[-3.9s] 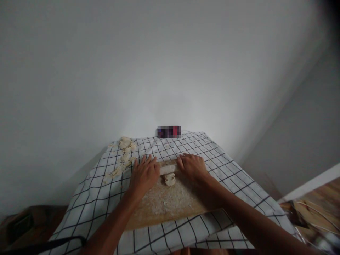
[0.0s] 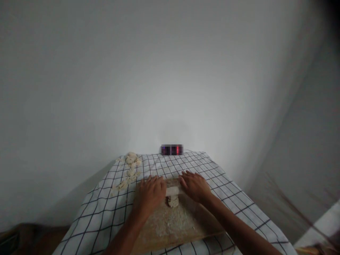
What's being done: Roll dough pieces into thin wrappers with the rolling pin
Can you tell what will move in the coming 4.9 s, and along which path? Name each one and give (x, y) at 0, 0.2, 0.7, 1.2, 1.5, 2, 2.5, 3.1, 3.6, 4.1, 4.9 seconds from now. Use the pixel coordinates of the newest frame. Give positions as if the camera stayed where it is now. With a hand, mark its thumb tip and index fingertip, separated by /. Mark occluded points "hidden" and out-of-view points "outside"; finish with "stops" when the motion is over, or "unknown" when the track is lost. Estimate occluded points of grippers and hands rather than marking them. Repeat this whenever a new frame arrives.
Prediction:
wooden rolling pin: (173, 191) (172, 188) (172, 188) (173, 189) (172, 188) (175, 196) (179, 188) (174, 196) (174, 189) (175, 199) (171, 186)
right hand: (180, 178)/(180, 181) (179, 175)/(180, 181) (179, 177)/(180, 183) (181, 180)/(180, 181) (182, 180)/(183, 182) (186, 192)/(187, 195) (188, 179)/(189, 182) (185, 190)/(185, 193) (183, 180)/(182, 183) (184, 192)/(183, 189) (181, 175)/(181, 179)

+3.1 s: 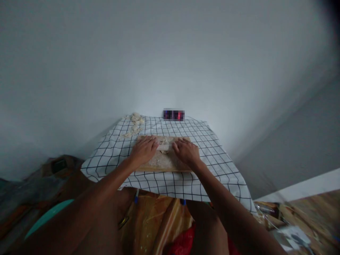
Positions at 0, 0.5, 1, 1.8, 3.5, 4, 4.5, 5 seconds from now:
left hand: (157, 144)/(157, 140) (157, 137)/(157, 133) (156, 144)/(158, 142) unknown
right hand: (174, 143)/(175, 147) (175, 138)/(175, 141) (173, 145)/(174, 145) (175, 134)/(174, 138) (176, 134)/(175, 138) (176, 137)/(176, 142) (176, 145)/(177, 145) (176, 135)/(177, 139)

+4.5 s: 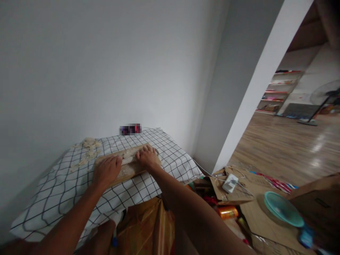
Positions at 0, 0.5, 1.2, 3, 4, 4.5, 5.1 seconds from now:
left hand: (119, 160)/(121, 162) (119, 150)/(119, 153) (118, 145)/(117, 149) unknown
right hand: (137, 152)/(139, 153) (136, 145)/(139, 149) (134, 144)/(137, 146) (131, 148)/(133, 146) (130, 148)/(133, 147) (130, 156)/(135, 151) (129, 151)/(135, 151)

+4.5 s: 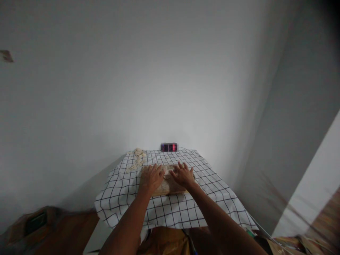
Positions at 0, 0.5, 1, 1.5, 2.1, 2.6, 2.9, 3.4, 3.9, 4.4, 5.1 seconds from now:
wooden rolling pin: (168, 176) (168, 171) (168, 169) (168, 169) (168, 175) (168, 172) (168, 168) (167, 168) (167, 171) (168, 175) (166, 170)
left hand: (164, 171)/(161, 167) (164, 168)/(161, 169) (159, 166)/(161, 169) (161, 165)/(161, 168) (165, 170)/(162, 170) (164, 168)/(164, 165) (161, 165)/(162, 163) (160, 163)/(161, 163) (161, 169)/(162, 166) (160, 174)/(163, 171) (158, 164)/(159, 162)
right hand: (170, 171)/(173, 167) (170, 166)/(173, 167) (173, 162)/(174, 167) (173, 163)/(173, 168) (169, 170)/(173, 166) (169, 167)/(172, 167) (171, 161)/(172, 166) (173, 161)/(173, 166) (173, 167)/(173, 169) (173, 172)/(173, 173) (172, 161)/(174, 167)

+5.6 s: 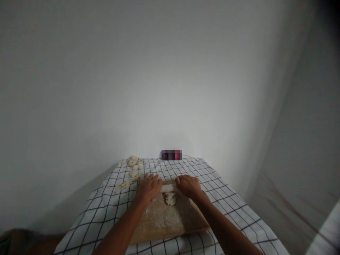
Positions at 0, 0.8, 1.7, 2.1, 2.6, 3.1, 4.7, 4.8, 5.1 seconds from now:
wooden rolling pin: (169, 188) (171, 201) (170, 187) (172, 192) (170, 200) (169, 188) (171, 187) (170, 188) (171, 193)
left hand: (158, 181)/(159, 178) (159, 197)/(161, 186) (159, 180)/(160, 175) (162, 183)/(163, 176) (157, 199)/(163, 188) (158, 180)/(160, 176) (163, 180)/(163, 176) (162, 181)/(163, 177) (161, 186)/(162, 182)
right hand: (179, 179)/(180, 185) (181, 197)/(178, 194) (178, 176)/(176, 179) (181, 183)/(179, 181) (182, 193)/(178, 189) (176, 176)/(175, 180) (177, 176)/(177, 181) (178, 178)/(177, 181) (179, 184)/(180, 188)

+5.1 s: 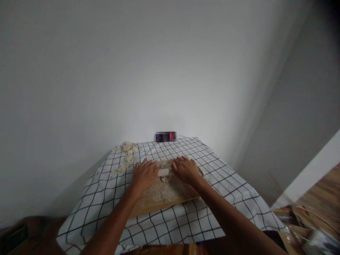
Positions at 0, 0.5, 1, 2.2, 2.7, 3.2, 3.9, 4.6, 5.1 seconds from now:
wooden rolling pin: (166, 172) (165, 168) (164, 165) hidden hidden (167, 172) (166, 173) (167, 173) (168, 168)
right hand: (173, 163)/(174, 166) (172, 158)/(174, 164) (171, 154)/(173, 158) unknown

